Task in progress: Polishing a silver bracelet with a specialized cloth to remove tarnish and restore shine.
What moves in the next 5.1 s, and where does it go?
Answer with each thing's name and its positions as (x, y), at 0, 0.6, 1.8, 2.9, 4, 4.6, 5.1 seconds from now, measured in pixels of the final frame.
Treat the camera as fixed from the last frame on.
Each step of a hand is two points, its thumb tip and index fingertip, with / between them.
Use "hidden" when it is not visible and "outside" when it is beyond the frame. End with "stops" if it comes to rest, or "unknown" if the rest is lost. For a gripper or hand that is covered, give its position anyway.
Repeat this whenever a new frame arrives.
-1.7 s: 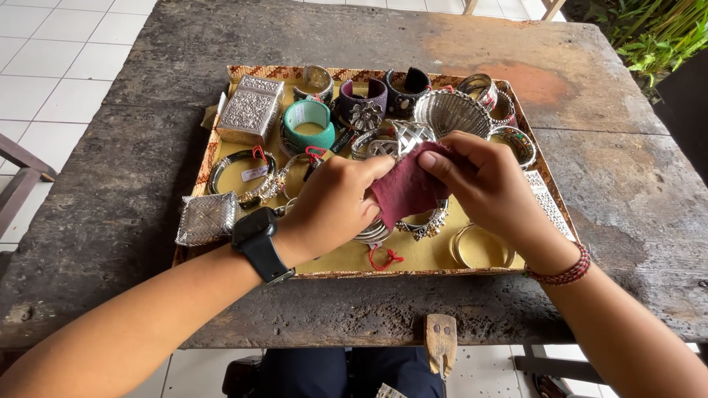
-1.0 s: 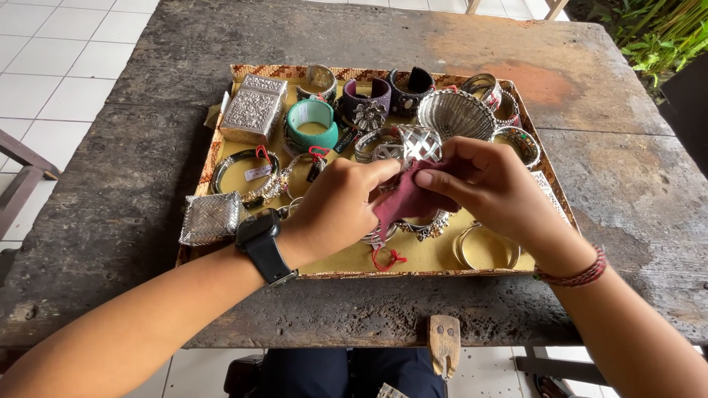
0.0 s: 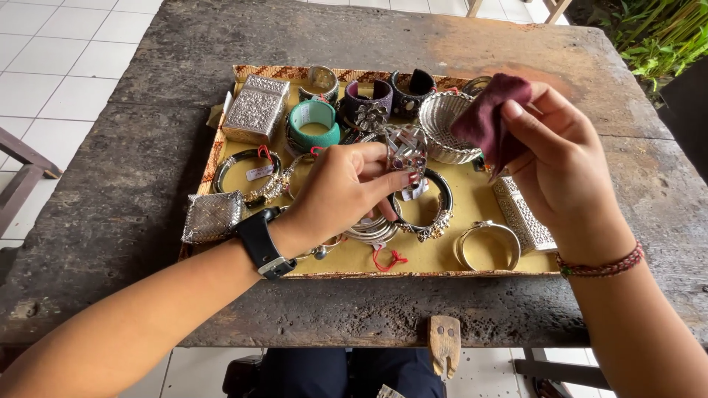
silver lattice cuff bracelet: (406, 153) (414, 155) (409, 154) (410, 152) (420, 158) (428, 161) (427, 161)
maroon polishing cloth: (492, 119) (410, 213) (425, 191) (430, 183) (433, 191) (430, 202) (448, 200)
left hand: (413, 180)/(405, 185) (398, 145)/(390, 184) (400, 152)/(413, 169) (400, 204)/(404, 216) (404, 218)/(399, 227) (411, 208)/(419, 207) (409, 209)/(417, 205)
right hand: (507, 115)/(499, 101) (445, 214)/(434, 218) (430, 176)/(446, 174) (446, 144)/(451, 170) (441, 158)/(453, 181) (427, 199)/(451, 185) (461, 164)/(451, 178)

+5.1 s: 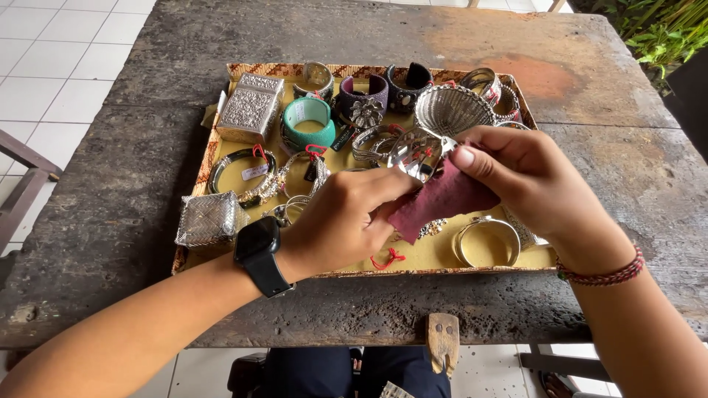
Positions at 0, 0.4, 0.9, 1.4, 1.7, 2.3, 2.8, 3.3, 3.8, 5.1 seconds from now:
silver lattice cuff bracelet: (420, 157) (416, 156) (420, 157) (415, 162) (421, 157) (421, 155) (421, 154) (424, 156) (427, 157) (424, 193)
maroon polishing cloth: (442, 197) (434, 197) (426, 203) (437, 188) (431, 204) (433, 184) (423, 199) (430, 179) (418, 191) (428, 154)
left hand: (403, 206)/(411, 202) (393, 200)/(405, 211) (398, 209)/(406, 214) (393, 207)/(407, 213) (397, 202)/(417, 201) (405, 201)/(403, 212) (418, 206)/(417, 205) (427, 244)/(391, 238) (425, 215)/(404, 223) (424, 215)/(402, 220)
right hand: (455, 160)/(445, 174) (433, 179)/(448, 178) (430, 185)/(448, 188) (453, 147)/(465, 195) (422, 184)/(472, 195) (462, 139)/(447, 174) (435, 174)/(437, 143) (449, 138)/(481, 195) (438, 182)/(424, 168) (452, 175)/(452, 171)

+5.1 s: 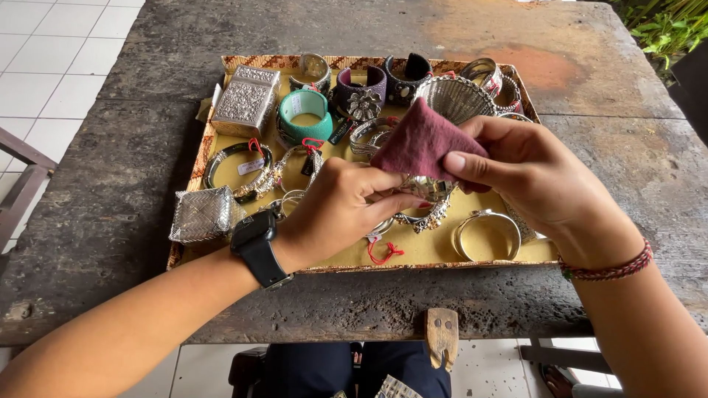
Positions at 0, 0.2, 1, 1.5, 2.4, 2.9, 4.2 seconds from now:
silver lattice cuff bracelet: (423, 186) (417, 189) (417, 178) (415, 174) (431, 202) (423, 175) (424, 166)
maroon polishing cloth: (426, 146) (434, 159) (456, 155) (455, 156) (448, 159) (464, 140) (474, 146)
left hand: (422, 209)/(399, 214) (420, 215)/(403, 216) (418, 219)/(397, 221) (417, 222)/(420, 209) (419, 215)/(415, 201) (422, 210)/(398, 213) (422, 209)/(379, 218)
right hand: (451, 168)/(451, 163) (427, 189)/(456, 177) (445, 191)/(461, 191) (449, 190)/(462, 195) (452, 197)/(445, 184) (451, 158)/(452, 161) (453, 141)/(444, 155)

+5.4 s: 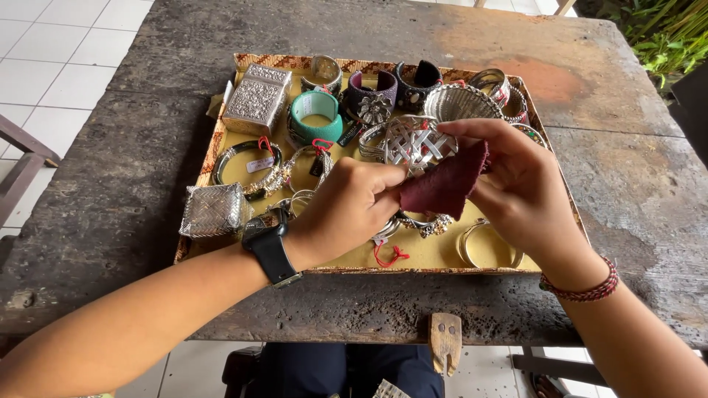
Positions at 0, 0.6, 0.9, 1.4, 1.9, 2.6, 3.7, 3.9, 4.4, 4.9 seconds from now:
silver lattice cuff bracelet: (418, 146) (416, 149) (419, 156) (415, 152) (413, 148) (406, 143) (428, 162) (444, 165) (420, 137) (410, 149)
maroon polishing cloth: (448, 185) (456, 179) (451, 187) (447, 196) (460, 174) (453, 179) (483, 177) (496, 182) (486, 139) (501, 166)
left hand: (416, 193)/(386, 211) (414, 195)/(409, 206) (414, 203)/(415, 209) (409, 203)/(410, 206) (404, 190)/(409, 205) (396, 184)/(391, 205) (432, 216)/(434, 205) (434, 213)/(448, 205) (414, 170)/(421, 173) (413, 157)/(420, 166)
right hand: (451, 176)/(447, 132) (457, 177)/(450, 153) (447, 180)/(474, 178) (440, 191)/(466, 159) (455, 169)/(466, 160) (448, 178)/(445, 158) (478, 177)/(467, 173) (491, 182)/(488, 184) (496, 139)/(477, 140) (486, 150)/(497, 148)

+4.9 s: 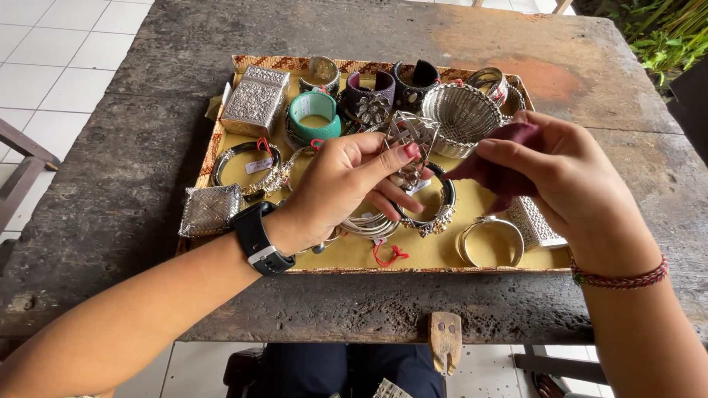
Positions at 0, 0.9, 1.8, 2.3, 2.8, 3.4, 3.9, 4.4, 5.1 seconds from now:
silver lattice cuff bracelet: (409, 147) (405, 151) (412, 147) (417, 149) (415, 143) (404, 151) (404, 164) (405, 157) (425, 154)
maroon polishing cloth: (500, 164) (436, 156) (445, 151) (454, 144) (446, 132) (425, 154) (427, 181) (435, 163) (474, 155)
left hand: (413, 154)/(419, 164) (401, 141)/(415, 155) (412, 152)/(391, 171) (415, 159)/(407, 174) (415, 164)/(401, 191) (406, 147)/(403, 180) (409, 158)/(419, 183) (410, 155)/(412, 184) (421, 177)/(420, 191)
right hand: (485, 147)/(496, 145) (456, 159)/(446, 148) (451, 157)/(444, 152) (457, 153)/(453, 147) (445, 163)/(436, 149) (422, 187)/(417, 174) (436, 190)/(423, 179) (435, 187)/(433, 175) (494, 125)/(491, 129)

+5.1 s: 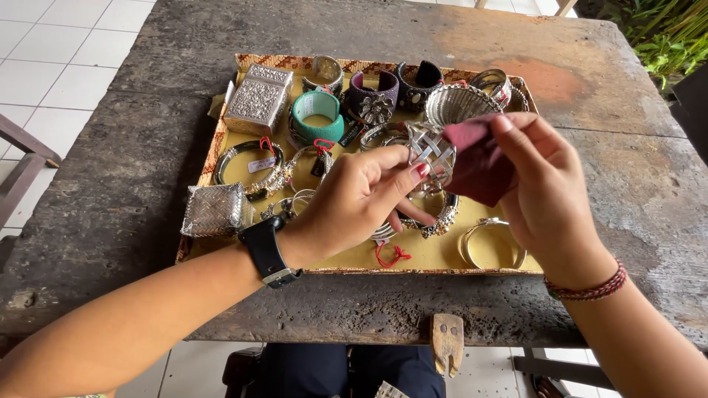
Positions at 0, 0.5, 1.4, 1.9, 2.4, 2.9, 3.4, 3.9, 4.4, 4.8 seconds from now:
silver lattice cuff bracelet: (429, 156) (431, 154) (423, 154) (424, 150) (418, 143) (416, 151) (418, 152) (417, 154) (421, 152) (423, 149)
maroon polishing cloth: (478, 158) (470, 162) (446, 175) (450, 180) (454, 144) (445, 172) (447, 170) (446, 175) (444, 180) (448, 185)
left hand: (425, 179)/(424, 193) (427, 183)/(430, 192) (424, 199)/(423, 183) (427, 190)/(418, 186) (422, 190)/(416, 167) (420, 197)/(411, 190) (420, 199)/(409, 188) (423, 200)/(411, 188) (417, 197)/(422, 188) (421, 198)/(423, 192)
right hand: (498, 128)/(495, 132) (473, 142)/(471, 141) (431, 183)/(442, 177) (452, 159)/(443, 181) (468, 179)/(448, 118) (440, 172)/(432, 180) (439, 178)/(433, 172) (452, 162)/(437, 168) (447, 162)/(432, 187) (447, 172)/(440, 182)

